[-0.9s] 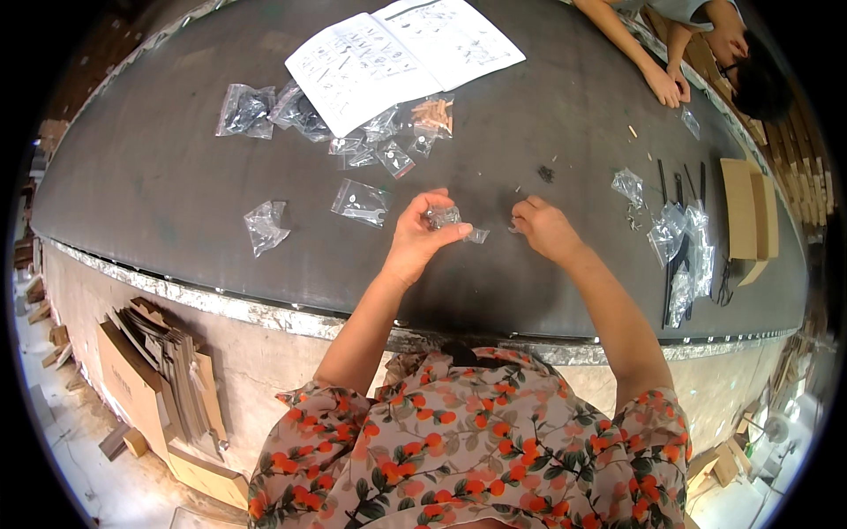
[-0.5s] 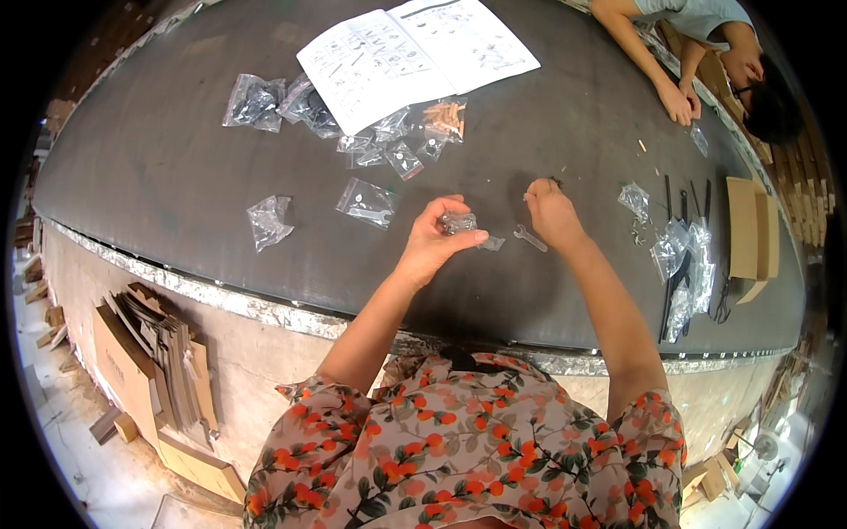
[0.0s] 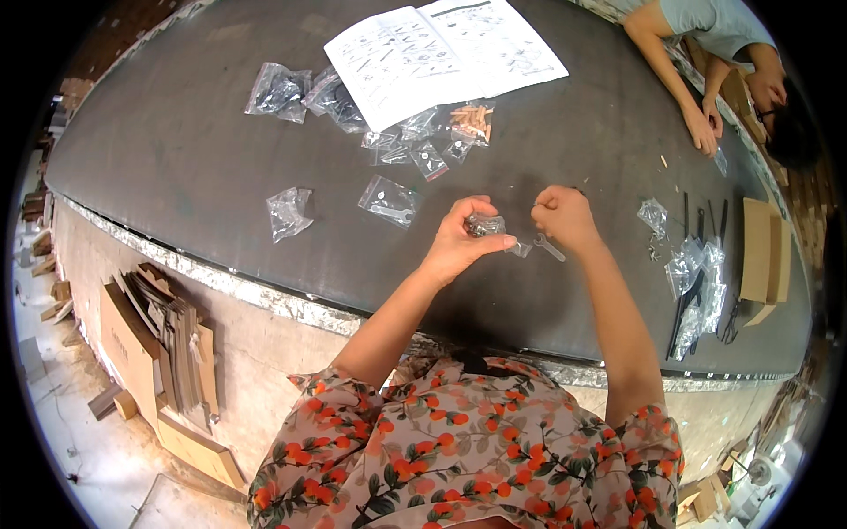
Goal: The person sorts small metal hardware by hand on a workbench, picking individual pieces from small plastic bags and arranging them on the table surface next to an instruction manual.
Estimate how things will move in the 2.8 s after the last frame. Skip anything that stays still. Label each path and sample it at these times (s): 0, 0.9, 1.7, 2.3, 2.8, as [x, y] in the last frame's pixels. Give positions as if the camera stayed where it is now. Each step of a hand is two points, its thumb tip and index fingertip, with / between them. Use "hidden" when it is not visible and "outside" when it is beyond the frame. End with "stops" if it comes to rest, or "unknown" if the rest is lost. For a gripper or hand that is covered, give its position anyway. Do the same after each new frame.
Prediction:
small clear plastic bag of metal hardware: [486, 226] [496, 232] [499, 233] [499, 222] [510, 266]
left hand: [508, 242]/[494, 215] [518, 256]/[507, 217] [520, 260]/[506, 222] [512, 250]/[501, 216] [496, 276]/[496, 257]
right hand: [542, 212]/[543, 210] [521, 240]/[518, 239] [524, 250]/[524, 254] [548, 238]/[554, 233] [531, 285]/[531, 276]

